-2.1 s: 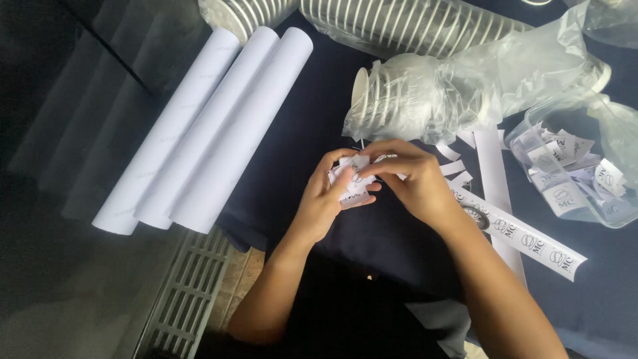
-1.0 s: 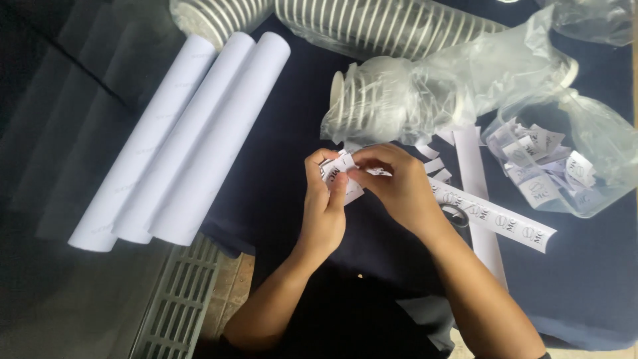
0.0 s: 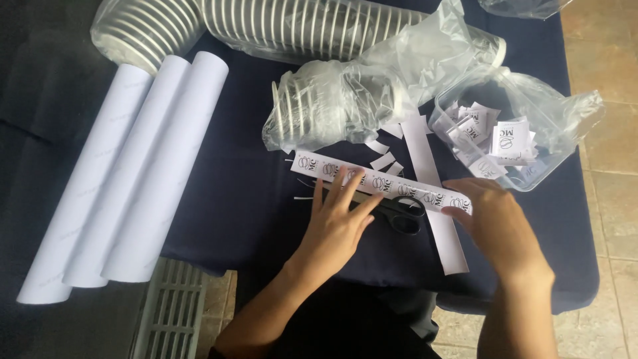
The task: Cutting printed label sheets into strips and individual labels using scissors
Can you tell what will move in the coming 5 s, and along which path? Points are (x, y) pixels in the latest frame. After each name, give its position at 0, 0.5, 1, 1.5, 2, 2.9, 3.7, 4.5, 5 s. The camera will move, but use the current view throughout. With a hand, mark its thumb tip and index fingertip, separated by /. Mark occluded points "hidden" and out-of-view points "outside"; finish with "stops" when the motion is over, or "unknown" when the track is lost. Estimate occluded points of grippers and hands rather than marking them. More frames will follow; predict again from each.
printed MC label strip: (381, 183) (434, 179) (273, 202) (153, 229) (98, 239) (99, 253) (102, 251) stops
black-handled scissors: (384, 209) (384, 209) (384, 209) (367, 209) (374, 231) (321, 248) (318, 244) (329, 243) (328, 245)
left hand: (370, 219)/(382, 195) (362, 213)/(357, 200) (357, 210)/(360, 206) (244, 192)/(246, 176) (235, 192)/(209, 173) (255, 218)/(234, 195) (248, 223)/(228, 200) (248, 221)/(228, 197) (250, 227)/(232, 201)
right hand: (443, 212)/(444, 184) (509, 186)/(481, 171) (378, 218)/(368, 196) (398, 239)/(389, 206) (375, 276)/(382, 234) (321, 270)/(317, 261) (320, 263)/(316, 262) (325, 258)/(323, 265) (326, 262)/(322, 265)

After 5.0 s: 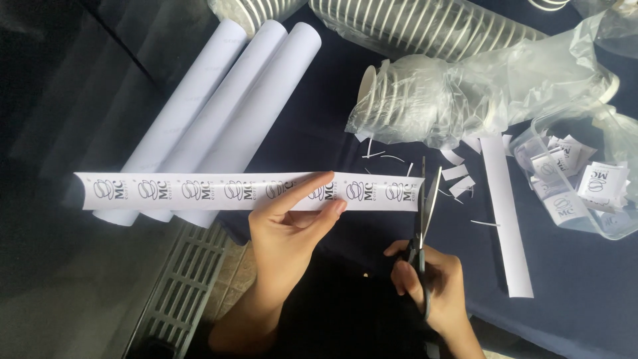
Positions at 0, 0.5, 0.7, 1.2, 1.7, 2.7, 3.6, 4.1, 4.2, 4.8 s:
printed MC label strip: (249, 191) (263, 195) (264, 195) (262, 196) (256, 189) (274, 192) (274, 191) (256, 196) (268, 195) (285, 198)
black-handled scissors: (419, 243) (418, 239) (419, 238) (420, 239) (408, 250) (400, 245) (397, 243) (389, 251) stops
left hand: (343, 205)/(331, 176) (351, 213)/(339, 182) (352, 214)/(339, 181) (351, 214)/(339, 182) (354, 193)/(339, 166) (369, 203)/(358, 176) (368, 201)/(357, 175) (359, 191)/(358, 164) (368, 195)/(362, 171) (379, 202)/(373, 178)
right hand: (399, 259)/(387, 261) (399, 255)/(389, 257) (399, 254)/(390, 257) (399, 251)/(397, 266) (387, 268)/(375, 268) (381, 257)/(372, 260) (379, 254)/(377, 269) (369, 269)/(362, 272) (370, 268)/(362, 270) (371, 263)/(364, 267)

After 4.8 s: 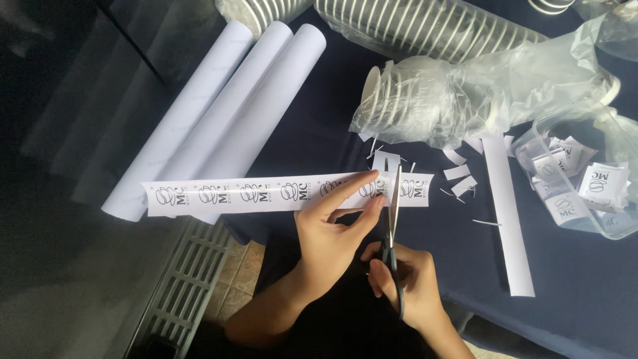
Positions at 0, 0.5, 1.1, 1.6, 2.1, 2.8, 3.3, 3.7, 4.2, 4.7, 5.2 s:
printed MC label strip: (289, 193) (289, 193) (266, 192) (299, 191) (304, 194) (286, 195) (296, 187) (330, 185) (330, 188) (329, 189) (317, 179)
left hand: (380, 198)/(376, 175) (382, 198)/(375, 174) (349, 185)/(359, 162) (369, 190)/(370, 174) (373, 193)/(374, 178) (374, 192)/(374, 176) (342, 187)/(356, 159) (377, 198)/(367, 182) (379, 198)/(367, 182) (379, 195)/(365, 181) (365, 188)/(360, 172)
right hand: (372, 259)/(365, 263) (372, 255)/(373, 271) (380, 260)/(370, 266) (367, 262)/(362, 265) (369, 259)/(364, 262) (369, 255)/(370, 275) (373, 261)/(365, 264) (368, 259)/(362, 262) (367, 257)/(361, 260) (367, 253)/(370, 271) (373, 259)/(364, 265)

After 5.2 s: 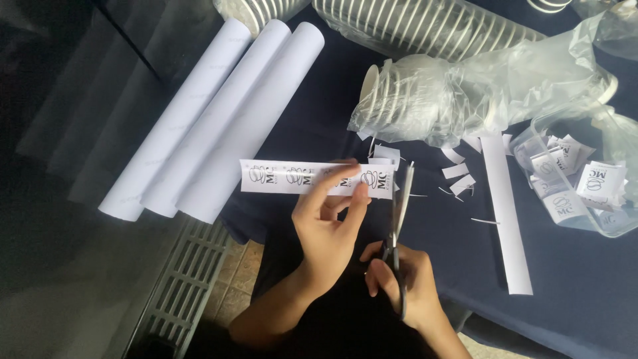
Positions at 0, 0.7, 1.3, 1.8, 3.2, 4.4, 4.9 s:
printed MC label strip: (317, 178) (349, 173) (353, 175) (352, 176) (352, 163) (364, 186) (365, 185)
black-handled scissors: (393, 244) (388, 230) (390, 232) (389, 232) (387, 242) (383, 239) (383, 238)
left hand: (364, 187)/(360, 170) (379, 180)/(376, 159) (382, 185)/(380, 163) (380, 185)/(378, 163) (365, 179)/(355, 158) (377, 193)/(366, 175) (376, 195)/(367, 176)
right hand: (373, 258)/(364, 264) (370, 244)/(365, 249) (372, 245)/(365, 252) (370, 244)/(365, 253) (368, 258)/(364, 264) (364, 252)/(361, 258) (365, 251)/(360, 256)

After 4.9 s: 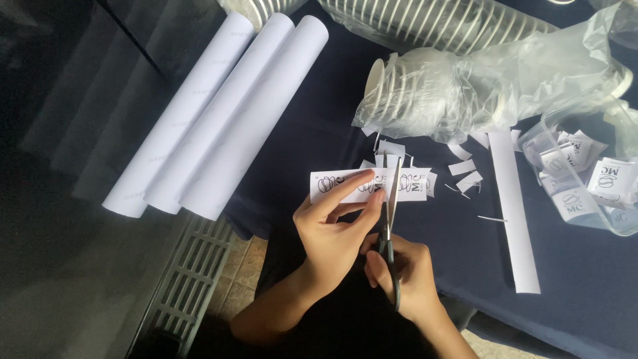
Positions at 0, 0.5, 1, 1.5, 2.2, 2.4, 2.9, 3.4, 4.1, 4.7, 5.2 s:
printed MC label strip: (369, 184) (368, 184) (351, 183) (372, 172) (380, 185) (380, 185) (379, 184) (358, 185) (357, 175) (367, 204) (368, 173)
black-handled scissors: (387, 237) (387, 236) (388, 234) (384, 241) (383, 237) (382, 237) (383, 237) (383, 237) (412, 215) (433, 198) (394, 220)
left hand: (381, 194)/(371, 175) (380, 192)/(370, 172) (372, 189)/(370, 170) (359, 182)/(366, 163) (369, 189)/(374, 174) (368, 188)/(372, 173) (366, 189)/(371, 173) (366, 187)/(370, 171) (351, 174)/(353, 150) (362, 202)/(354, 190) (373, 185)/(367, 164)
right hand: (368, 251)/(364, 255) (369, 250)/(366, 259) (371, 245)/(367, 258) (365, 257)/(358, 258) (365, 253)/(360, 258) (365, 251)/(360, 259) (364, 251)/(360, 259) (365, 249)/(370, 272) (383, 229)/(382, 218) (380, 208)/(400, 203) (376, 252)/(366, 234)

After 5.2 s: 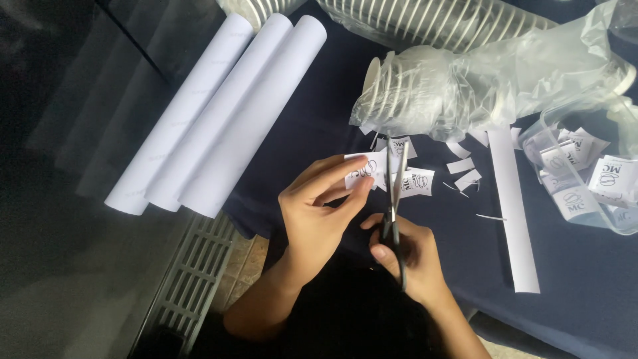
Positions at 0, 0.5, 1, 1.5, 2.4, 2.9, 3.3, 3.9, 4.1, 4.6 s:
printed MC label strip: (365, 169) (367, 172) (369, 174) (369, 173) (368, 171) (363, 174) (362, 165) (352, 159) (347, 154) (359, 158)
black-handled scissors: (392, 216) (385, 222) (386, 225) (385, 225) (386, 223) (396, 218) (464, 202) (502, 218) (516, 224) (516, 224)
small pile of cut MC labels: (413, 182) (413, 182) (413, 182) (413, 182) (413, 182) (413, 182) (413, 182) (410, 181) (406, 174) (388, 164)
left hand: (370, 181)/(363, 160) (372, 186)/(364, 163) (375, 187)/(368, 164) (376, 188)/(369, 163) (376, 185)/(368, 160) (369, 174)/(365, 165) (366, 173)/(364, 154) (356, 158)/(345, 153) (348, 155)/(339, 154) (344, 154)/(358, 140)
right hand: (374, 248)/(364, 231) (368, 246)/(360, 239) (367, 247)/(359, 241) (368, 246)/(359, 241) (367, 239)/(366, 249) (379, 232)/(376, 237) (464, 231)/(475, 206) (415, 188)/(414, 155) (391, 198)/(389, 149) (371, 183)/(354, 173)

